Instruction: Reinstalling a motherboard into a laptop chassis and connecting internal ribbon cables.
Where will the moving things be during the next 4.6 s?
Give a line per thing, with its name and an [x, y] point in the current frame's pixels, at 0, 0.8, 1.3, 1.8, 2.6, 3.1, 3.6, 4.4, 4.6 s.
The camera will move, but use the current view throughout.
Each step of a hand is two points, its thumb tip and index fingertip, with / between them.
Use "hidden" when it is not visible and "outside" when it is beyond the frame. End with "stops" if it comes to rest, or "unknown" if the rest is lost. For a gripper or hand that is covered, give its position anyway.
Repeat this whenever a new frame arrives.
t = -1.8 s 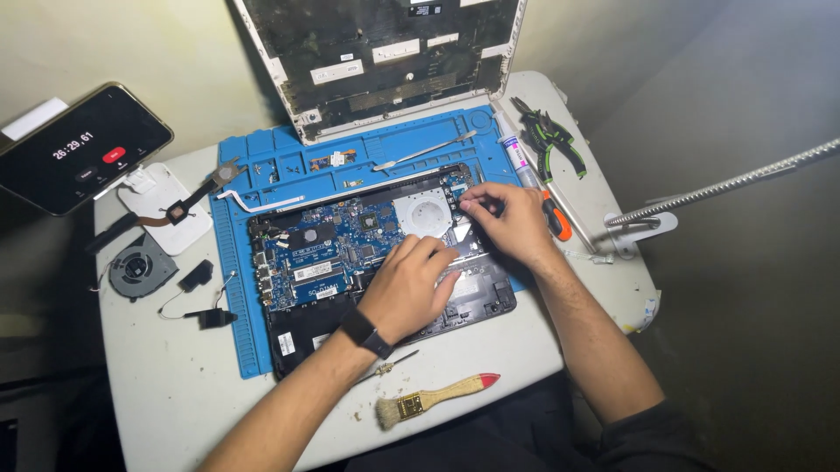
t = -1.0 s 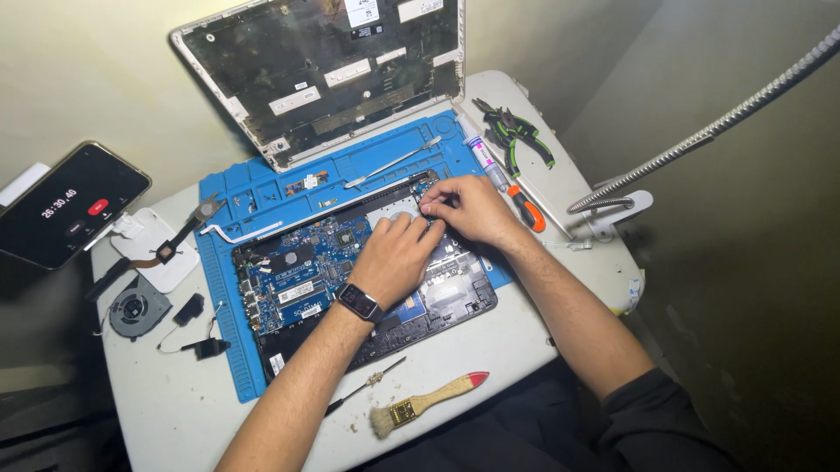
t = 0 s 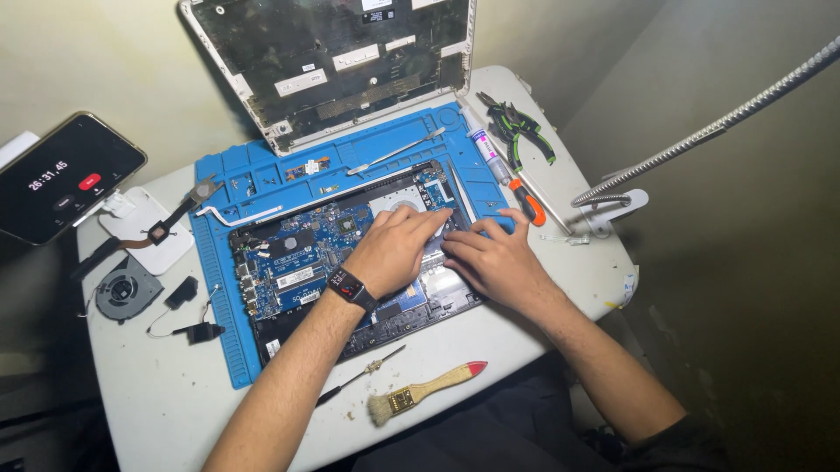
left hand: [423, 236]/[449, 215] [419, 253]/[443, 231] [420, 260]/[444, 237] [419, 261]/[442, 239] [417, 242]/[429, 227] [434, 223]/[438, 211] [437, 222]/[439, 221] [389, 238]/[387, 234] [361, 260]/[359, 253]
right hand: [449, 258]/[447, 249] [447, 206]/[439, 202] [447, 211]/[442, 209] [447, 209]/[444, 205] [443, 216]/[441, 212] [448, 214]/[448, 202] [516, 231]/[516, 222] [514, 232]/[501, 231] [516, 232]/[503, 230]

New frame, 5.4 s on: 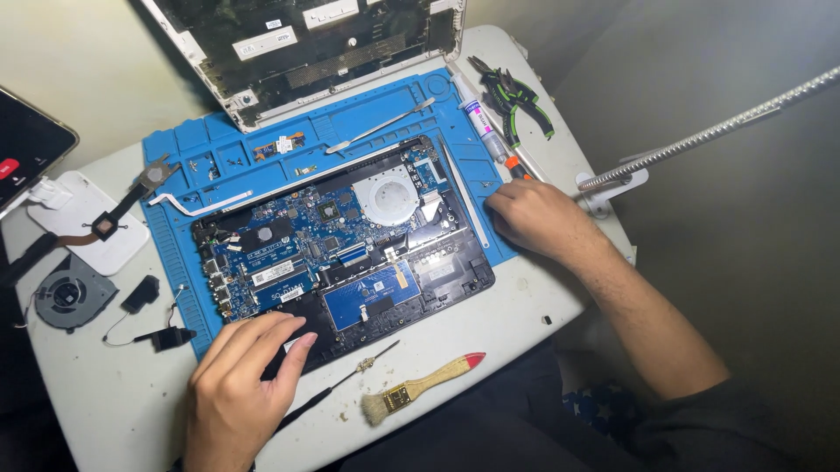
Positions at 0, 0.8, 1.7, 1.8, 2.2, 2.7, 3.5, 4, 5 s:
small blue plastic tab: hidden [430, 258] [383, 256] [370, 255] [391, 211] [424, 192] [430, 190] [427, 191] hidden
left hand: [311, 338]/[301, 322] [397, 301]/[396, 283] [371, 258]/[373, 253] [356, 250]/[359, 243] [383, 205]/[399, 203] [415, 184]/[420, 181] [423, 190]/[427, 182] [420, 194]/[423, 186] [422, 200]/[421, 199]
right hand: [501, 212]/[502, 215] [440, 266]/[449, 234] [471, 321]/[473, 298] [489, 297]/[486, 298] [485, 205]/[477, 194] [439, 193]/[434, 187] [438, 197]/[443, 195] [438, 198]/[441, 195] [440, 199]/[436, 194]

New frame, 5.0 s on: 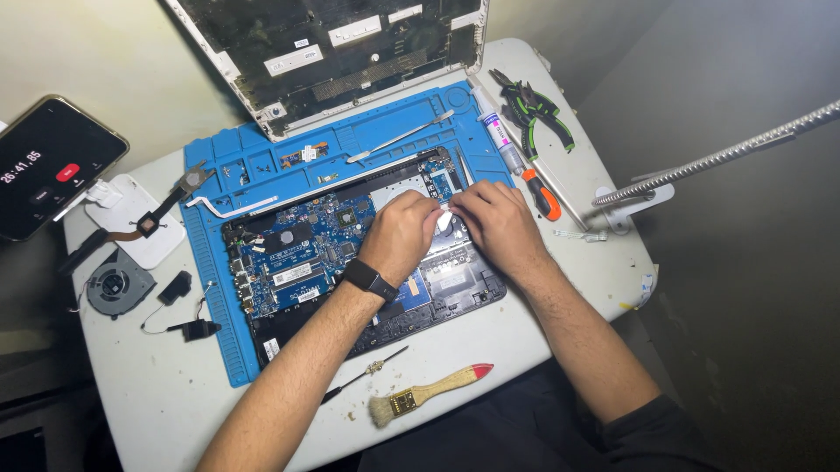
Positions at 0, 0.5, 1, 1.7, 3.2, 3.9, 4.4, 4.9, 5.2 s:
left hand: [437, 209]/[437, 208] [437, 209]/[438, 206] [433, 203]/[435, 189] [438, 211]/[436, 209] [435, 212]/[425, 201] stops

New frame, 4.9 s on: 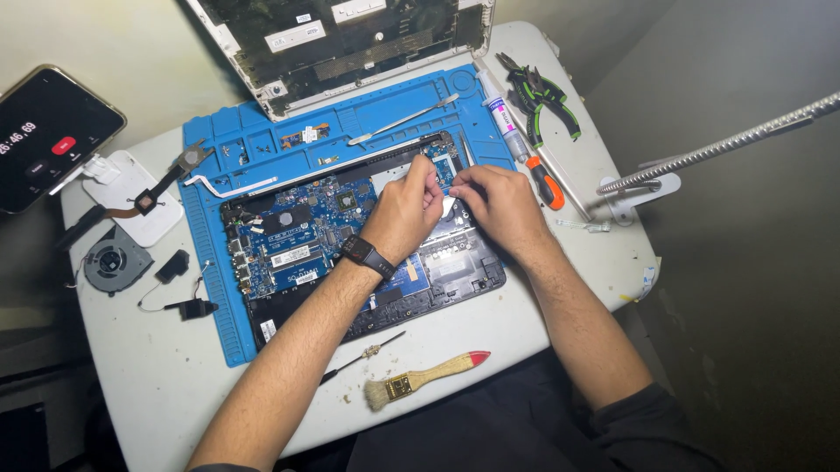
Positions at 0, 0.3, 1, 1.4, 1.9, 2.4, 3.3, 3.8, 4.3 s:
left hand: [436, 197]/[435, 188] [434, 196]/[431, 186] [309, 229]/[286, 235] [275, 248]/[256, 257] [287, 251]/[272, 261] [360, 233]/[362, 225] [407, 168]/[408, 159] [436, 188]/[438, 180] [436, 191]/[439, 187]

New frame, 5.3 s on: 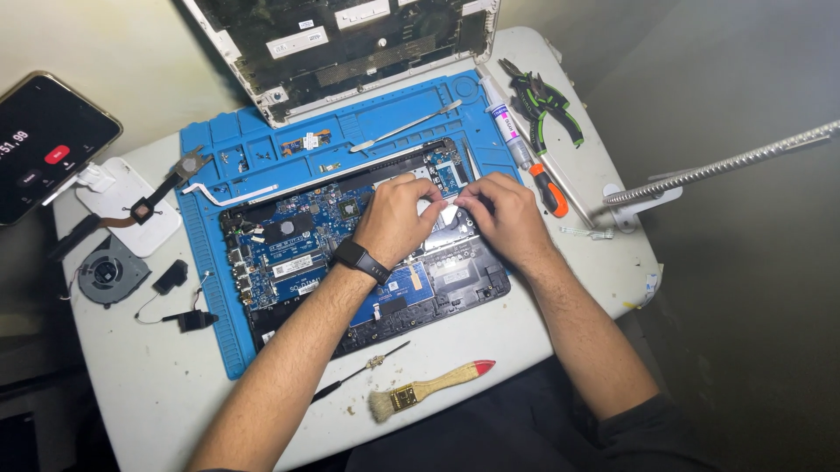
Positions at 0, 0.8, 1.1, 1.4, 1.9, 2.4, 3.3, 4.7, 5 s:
left hand: [435, 205]/[437, 202] [433, 206]/[434, 204] [434, 205]/[434, 201] [411, 188]/[428, 185] [439, 195]/[445, 181] [442, 198]/[444, 194] [450, 202]/[449, 207] stops

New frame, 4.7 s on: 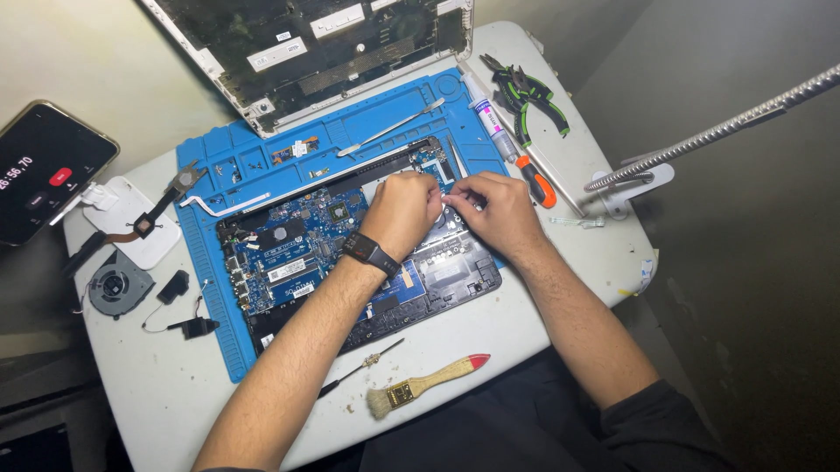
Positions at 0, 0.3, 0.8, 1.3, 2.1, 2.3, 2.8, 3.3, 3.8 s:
left hand: [437, 196]/[435, 198] [436, 197]/[439, 197] [433, 197]/[440, 198] [434, 199]/[436, 194] [429, 206]/[429, 196] [427, 204]/[427, 193] [428, 203]/[429, 193] [394, 209]/[396, 196] [283, 244]/[282, 238]
right hand: [448, 196]/[449, 192] [449, 196]/[450, 192] [449, 197]/[450, 193] [449, 197]/[447, 191] [449, 198]/[447, 190] [448, 198]/[447, 191] [448, 199]/[448, 194] [441, 199]/[437, 193] [431, 201]/[436, 196]

